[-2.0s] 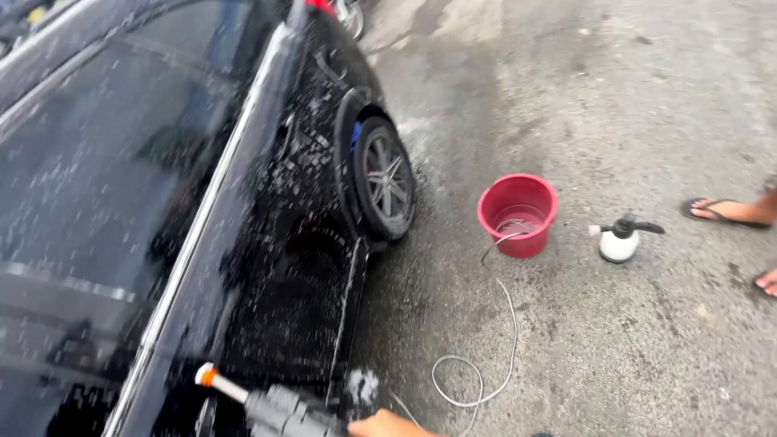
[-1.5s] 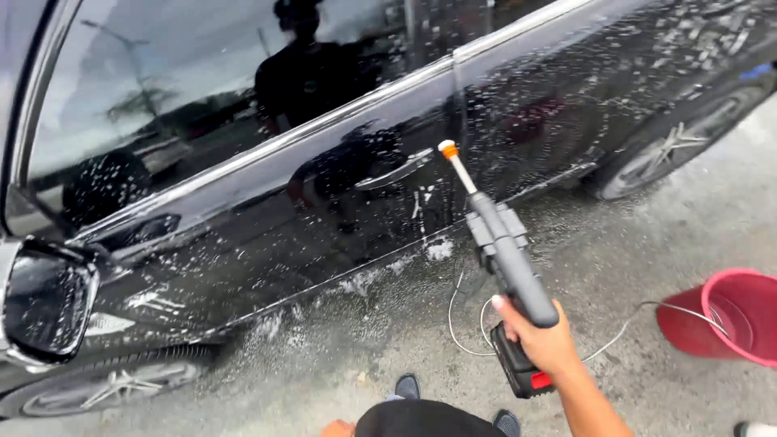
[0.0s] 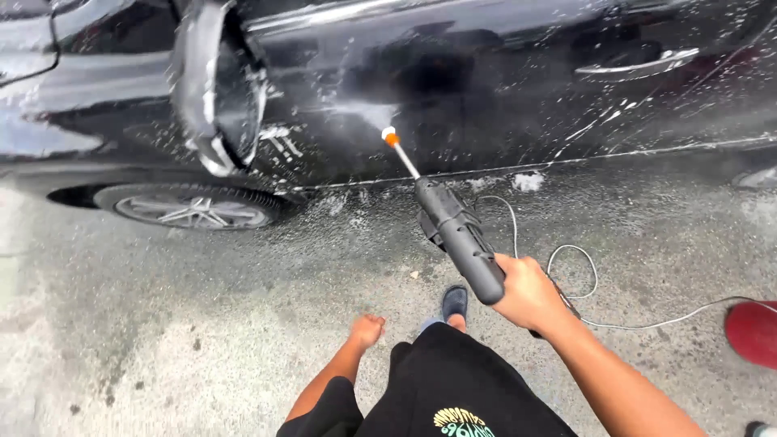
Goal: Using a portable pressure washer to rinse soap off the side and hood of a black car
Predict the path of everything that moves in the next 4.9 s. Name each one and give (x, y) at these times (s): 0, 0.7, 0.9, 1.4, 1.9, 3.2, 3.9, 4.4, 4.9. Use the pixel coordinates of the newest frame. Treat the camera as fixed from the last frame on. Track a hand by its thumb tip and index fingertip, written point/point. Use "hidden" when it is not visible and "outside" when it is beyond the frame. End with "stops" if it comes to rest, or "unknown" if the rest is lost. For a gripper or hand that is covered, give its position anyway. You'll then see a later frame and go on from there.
black cordless pressure washer gun: (463, 238) (320, 287) (257, 284) (169, 279) (219, 289) (249, 293) (291, 283) (359, 276) (311, 279)
left hand: (385, 318)/(386, 329) (287, 395)/(292, 397) (264, 367)/(264, 376) (208, 319)/(214, 326) (213, 345)/(216, 352) (194, 340)/(199, 350) (178, 336)/(182, 342) (210, 344)/(213, 349) (228, 356)/(229, 366)
right hand: (495, 291)/(496, 288) (344, 342)/(350, 333) (280, 336)/(287, 326) (177, 329)/(188, 323) (220, 333)/(235, 325) (250, 322)/(263, 317) (289, 310)/(302, 305) (357, 305)/(362, 301) (315, 312)/(326, 308)

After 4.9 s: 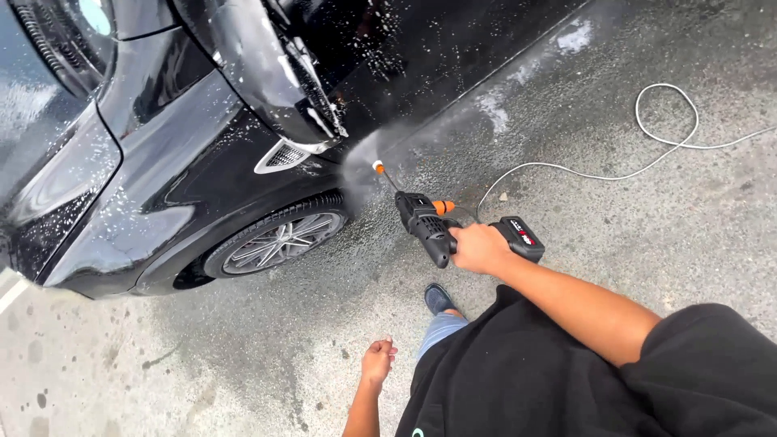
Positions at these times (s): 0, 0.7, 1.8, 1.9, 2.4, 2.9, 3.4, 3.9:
black cordless pressure washer gun: (430, 228) (400, 235) (345, 252) (344, 254) (335, 262) (417, 304) (478, 345) (466, 353)
left hand: (389, 338)/(394, 346) (370, 327)/(373, 334) (363, 352)/(368, 360) (362, 350)/(366, 358) (360, 344)/(363, 355) (391, 384)/(396, 389) outside (430, 432)/(434, 432)
right hand: (452, 255)/(459, 248) (437, 275)/(434, 263) (380, 285)/(382, 275) (377, 288)/(381, 278) (362, 304)/(370, 296) (437, 353)/(446, 339) (506, 386)/(509, 372) (494, 397)/(495, 370)

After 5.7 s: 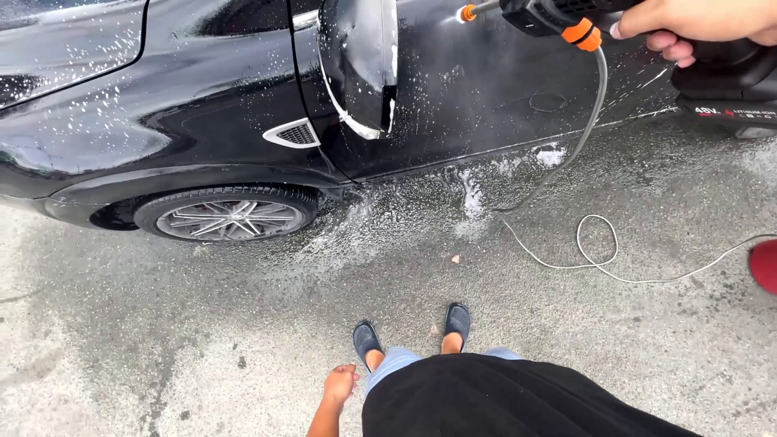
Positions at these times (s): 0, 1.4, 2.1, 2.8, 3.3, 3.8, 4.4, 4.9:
black cordless pressure washer gun: hidden (517, 125) hidden hidden (548, 45) (497, 139) (395, 205) (369, 194)
left hand: (353, 362)/(356, 370) (340, 361)/(342, 373) (338, 358)/(339, 368) (339, 367)/(343, 378) (340, 375)/(345, 386) (342, 379)/(342, 386) (252, 385)/(255, 395) (266, 397)/(269, 406)

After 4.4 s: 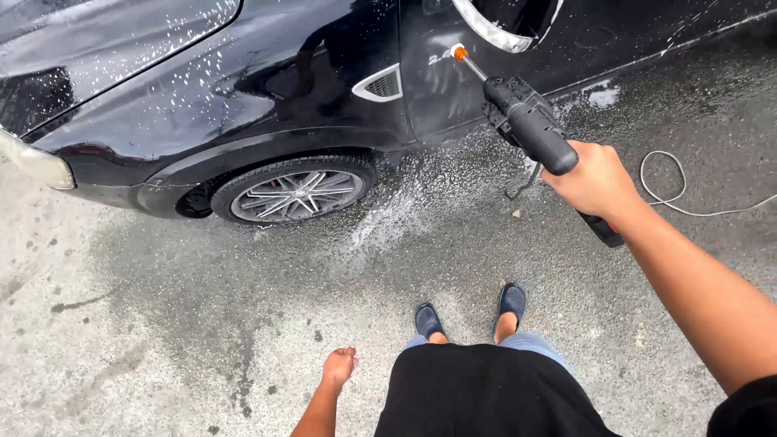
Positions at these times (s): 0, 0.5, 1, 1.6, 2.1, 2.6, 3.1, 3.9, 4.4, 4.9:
black cordless pressure washer gun: (531, 125) (502, 117) (485, 121) (451, 148) (441, 168) (508, 134) (516, 154) (591, 160) (609, 115) (585, 142)
left hand: (352, 346)/(355, 355) (367, 355)/(370, 364) (363, 356)/(367, 367) (360, 362)/(366, 371) (355, 366)/(362, 375) (359, 361)/(365, 372) (424, 326)/(429, 335) (577, 154)/(564, 165) (633, 79)/(583, 105) (603, 91)/(572, 122)
right hand: (552, 170)/(563, 179) (524, 159)/(538, 166) (504, 158)/(519, 162) (467, 179)/(472, 179) (459, 196)/(463, 194) (522, 170)/(529, 169) (531, 178)/(534, 176) (612, 188)/(611, 185) (620, 156)/(621, 149) (612, 179)/(616, 163)

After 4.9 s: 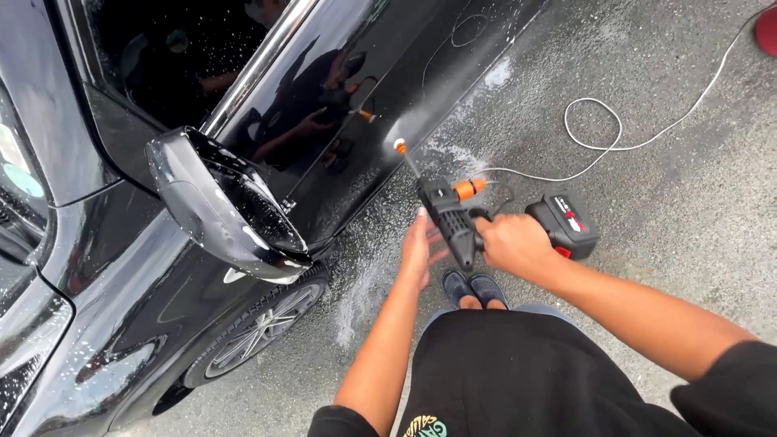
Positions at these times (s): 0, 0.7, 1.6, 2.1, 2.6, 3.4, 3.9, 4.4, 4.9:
black cordless pressure washer gun: (452, 222) (489, 177) (558, 124) (537, 166) (547, 162) (596, 146) (608, 107) (604, 116) (611, 105)
left hand: (423, 205)/(426, 217) (460, 231)/(455, 244) (531, 132)/(529, 156) (522, 114)/(534, 126) (527, 102)/(543, 117) (584, 87)/(586, 111) (596, 26)/(607, 50) (599, 29)/(617, 59) (619, 8)/(626, 40)
right hand: (492, 247)/(488, 230) (516, 187)/(517, 186) (589, 134)/(581, 130) (557, 204)/(560, 189) (576, 199)/(577, 188) (624, 182)/(627, 180) (639, 152)/(632, 137) (622, 170)/(626, 141) (615, 163)/(622, 145)

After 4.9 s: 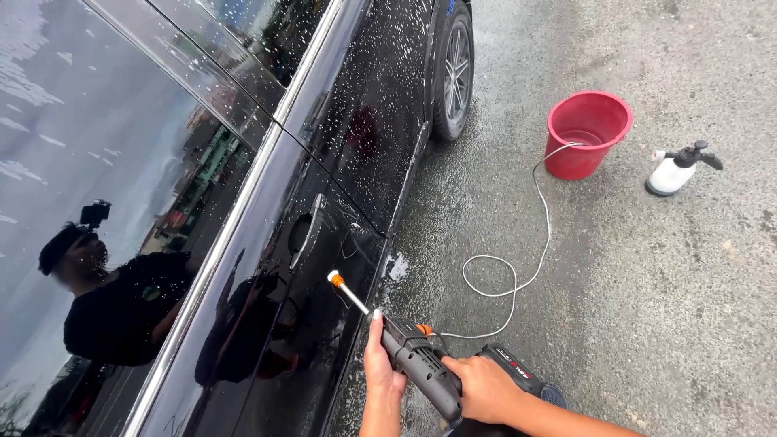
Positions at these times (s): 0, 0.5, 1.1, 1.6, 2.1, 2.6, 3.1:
black cordless pressure washer gun: (419, 364) (417, 358) (397, 338) (364, 322) (368, 317) (374, 336) hidden
left hand: (378, 310)/(398, 321) (378, 308)/(393, 321) (361, 294)/(372, 299) (332, 280)/(341, 283) (329, 274)/(342, 283) (297, 324)/(333, 326) outside
right hand: (457, 399)/(454, 382) (432, 417)/(451, 382) (428, 374)/(430, 364) (395, 357)/(396, 350) (403, 353)/(400, 342) (392, 377)/(409, 375) unknown

